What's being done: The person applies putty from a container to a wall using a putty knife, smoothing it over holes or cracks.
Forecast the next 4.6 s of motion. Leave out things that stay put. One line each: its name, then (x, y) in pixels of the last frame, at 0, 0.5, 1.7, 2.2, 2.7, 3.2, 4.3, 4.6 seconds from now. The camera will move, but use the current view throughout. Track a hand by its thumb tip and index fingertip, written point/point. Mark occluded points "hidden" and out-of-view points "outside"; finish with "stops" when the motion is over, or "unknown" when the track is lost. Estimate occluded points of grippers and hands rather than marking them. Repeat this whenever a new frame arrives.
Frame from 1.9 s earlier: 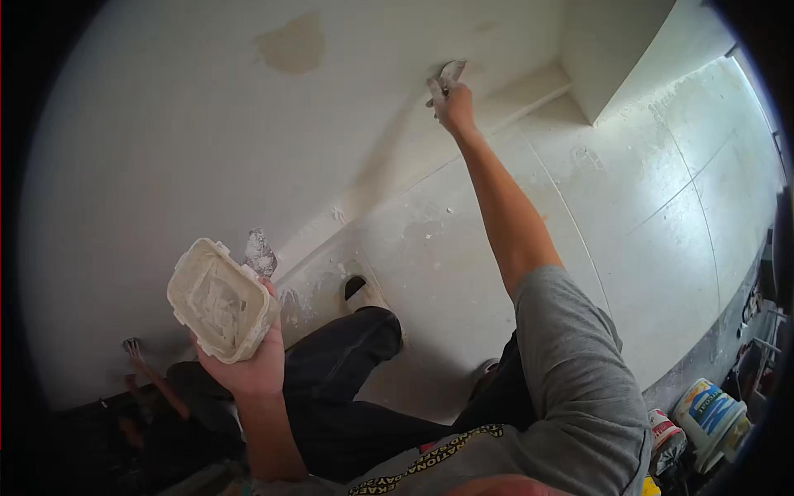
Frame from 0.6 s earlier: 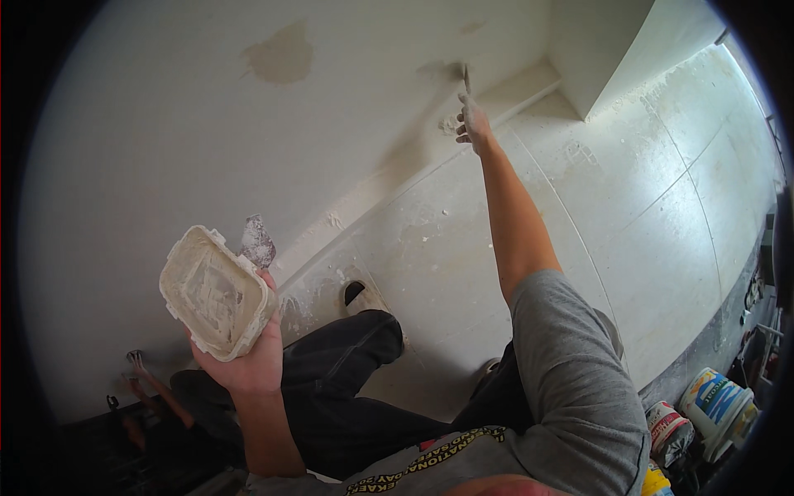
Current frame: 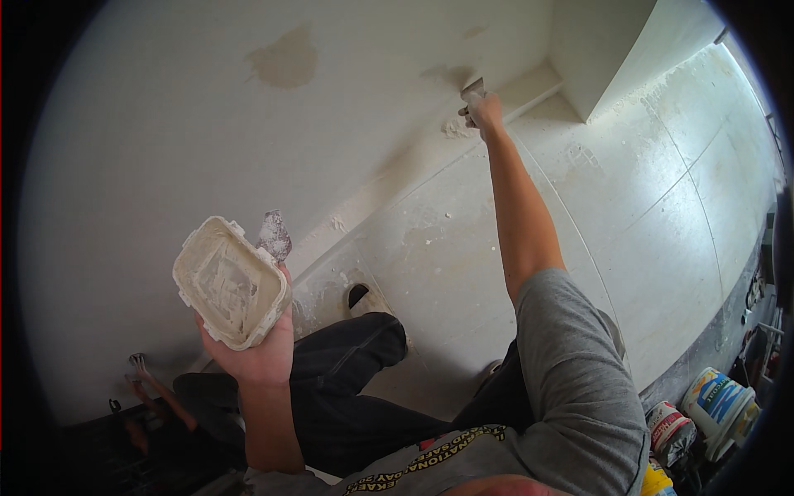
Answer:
wide putty knife with red-edged blade: (474, 92) (469, 73) (477, 94) (467, 83) (466, 85) (450, 75) (465, 94) (436, 91)
right hand: (470, 92)/(464, 100) (479, 69)/(473, 75) (484, 92)/(484, 97) (476, 81)/(480, 91) (471, 83)/(474, 90) (452, 70)/(446, 81) (458, 99)/(462, 98) (421, 104)/(431, 90)

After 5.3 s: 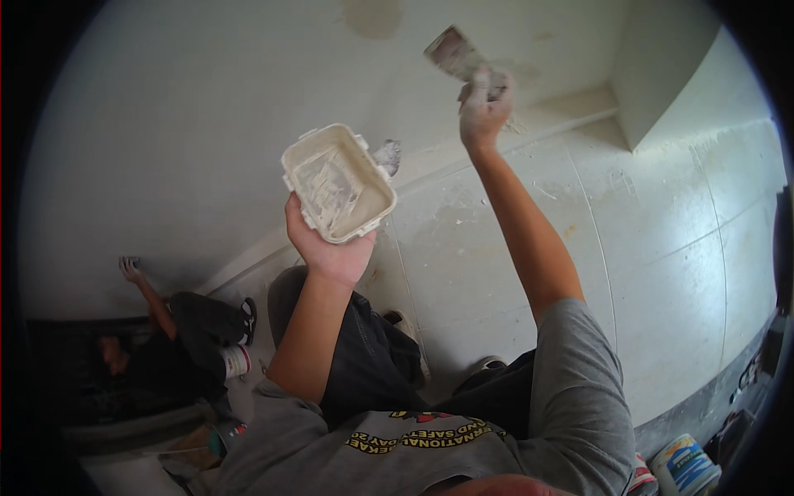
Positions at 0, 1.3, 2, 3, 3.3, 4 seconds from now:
white plastic putty container: (337, 182) (270, 157) (308, 140) (310, 130) (317, 128) (312, 133)
wide putty knife with red-edged blade: (460, 60) (303, 145) (356, 111) (339, 145) stops
small putty-stained metal scraper: (387, 157) (277, 98) (314, 86) (325, 83) (329, 82) (324, 87)
left hand: (296, 189)/(331, 157) (251, 194)/(255, 152) (274, 172)/(286, 131) (282, 162)/(299, 123) stops
right hand: (482, 68)/(475, 76) (339, 137)/(340, 112) (400, 90)/(385, 80) (362, 128)/(374, 166) (367, 134)/(380, 171) (363, 139)/(374, 173)

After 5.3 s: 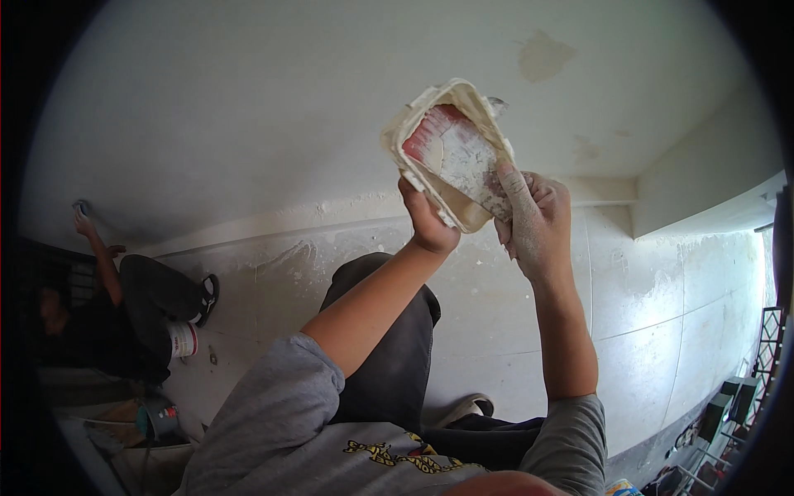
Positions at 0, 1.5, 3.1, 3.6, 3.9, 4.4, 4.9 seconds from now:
white plastic putty container: (448, 151) (494, 158) (486, 159) (476, 157) stops
wide putty knife with red-edged blade: (459, 155) (537, 153) (484, 165) (489, 166) (486, 164) stops
small putty-stained metal scraper: (495, 107) hidden (527, 115) (517, 113) (515, 110) (507, 106) (513, 111)
left hand: (406, 178)/(426, 135) (459, 133)/(498, 126) (504, 203)/(459, 151) (474, 193)/(443, 151) (456, 186)/(441, 145) (424, 190)/(451, 144) (487, 193)/(446, 148)
right hand: (506, 161)/(491, 197) (564, 150)/(570, 170) (516, 178)/(511, 220) (528, 174)/(512, 215) (527, 169)/(509, 208) (515, 173)/(504, 219) (517, 167)/(505, 210)

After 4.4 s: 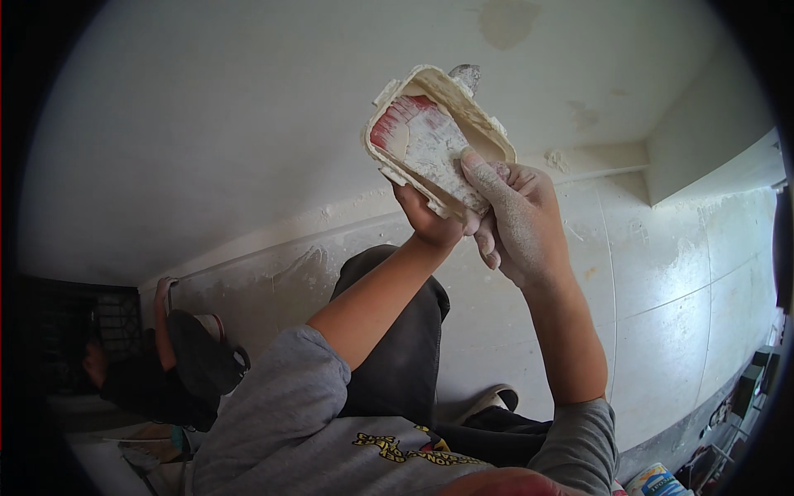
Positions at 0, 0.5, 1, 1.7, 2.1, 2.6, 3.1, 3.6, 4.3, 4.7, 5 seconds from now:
white plastic putty container: (438, 139) (439, 136) (433, 134) (423, 124) (442, 128) (423, 128) (415, 138) (436, 144) (451, 156) (468, 164) (470, 166)
wide putty knife with red-edged blade: (429, 146) (432, 141) (438, 131) (500, 89) (538, 92) (449, 162) (481, 126) (497, 176) (517, 161) (532, 156) (532, 157)
small putty-stained metal scraper: (465, 78) (470, 82) (469, 74) (467, 84) (467, 89) (447, 81) hidden hidden hidden hidden hidden
left hand: (390, 182)/(416, 130) (457, 174)/(410, 135) (446, 164)/(403, 122) (383, 130)/(396, 97) (383, 127)/(431, 105) (357, 138)/(414, 102) (353, 137)/(395, 104) (387, 144)/(428, 105) (401, 162)/(447, 119) (422, 169)/(454, 129) (413, 153)/(460, 113)
right hand: (471, 147)/(468, 200) (472, 141)/(468, 189) (486, 130)/(470, 164) (548, 121)/(523, 131) (579, 119)/(562, 129) (484, 164)/(489, 204) (514, 154)/(524, 177) (532, 161)/(547, 196) (557, 145)/(560, 180) (574, 144)/(573, 176) (573, 164)/(573, 187)

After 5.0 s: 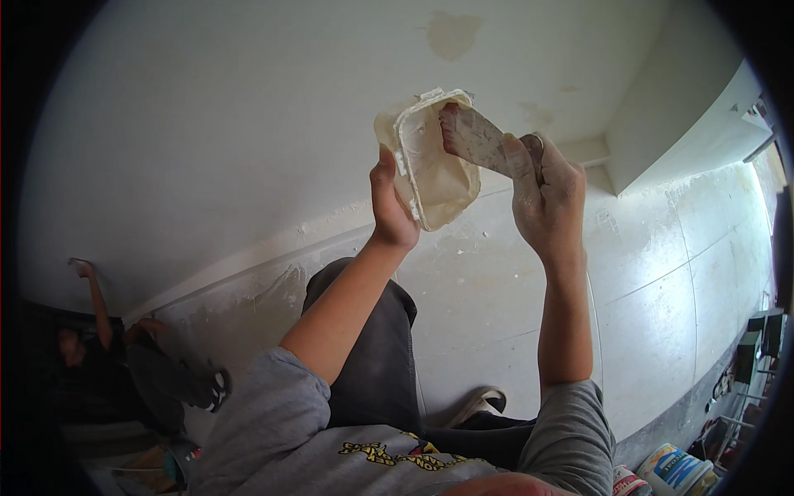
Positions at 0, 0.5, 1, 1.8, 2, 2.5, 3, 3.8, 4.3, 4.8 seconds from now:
white plastic putty container: (429, 157) (445, 157) (513, 183) (496, 177) (434, 170) (418, 175) (398, 153) (404, 147) (424, 146) (426, 147)
wide putty knife with red-edged blade: (479, 139) (496, 159) (566, 201) (564, 188) (496, 162) (439, 120) (447, 151) (428, 146) (437, 144) (439, 150)
small putty-stained metal scraper: hidden hidden hidden hidden (434, 115) (418, 123) (415, 114) (411, 96) hidden hidden
left hand: (378, 146)/(419, 115) (404, 162)/(434, 127) (480, 155)/(517, 143) (456, 166)/(482, 149) (392, 168)/(416, 147) (378, 183)/(391, 157) (356, 150)/(385, 134) (355, 142)/(390, 127) (390, 138)/(419, 125) (393, 139)/(421, 131)
right hand: (514, 138)/(520, 161) (535, 155)/(535, 181) (596, 221)/(586, 232) (603, 206)/(597, 207) (533, 167)/(534, 174) (474, 106)/(483, 113) (474, 139)/(480, 156) (445, 138)/(462, 152) (459, 162)/(461, 151) (458, 169)/(460, 156)

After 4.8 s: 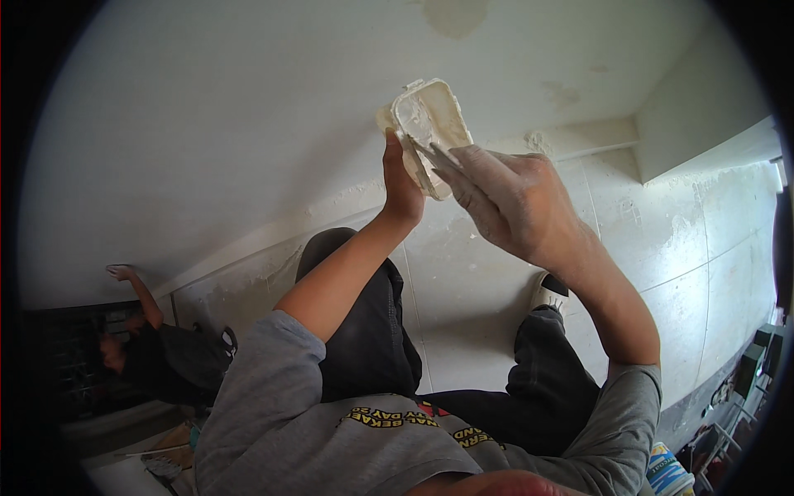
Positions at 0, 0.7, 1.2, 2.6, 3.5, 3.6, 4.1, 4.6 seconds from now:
white plastic putty container: (427, 134) (423, 134) (417, 131) (430, 148) (451, 156) (454, 156) (464, 157) (448, 149)
wide putty knife with red-edged blade: (434, 156) (499, 130) (437, 149) (442, 144) (462, 138) (466, 137) (479, 135) (491, 134)
left hand: (385, 129)/(422, 112) (381, 127)/(412, 111) (393, 133)/(410, 116) (379, 137)/(432, 121) (406, 133)/(450, 130) (409, 133)/(451, 131) (423, 132)/(462, 134) (403, 135)/(447, 127)
right hand: (458, 180)/(461, 164) (526, 117)/(536, 131) (453, 156)/(466, 153) (469, 133)/(466, 153) (499, 121)/(493, 148) (504, 120)/(498, 146) (525, 128)/(519, 141) (537, 129)/(532, 146)

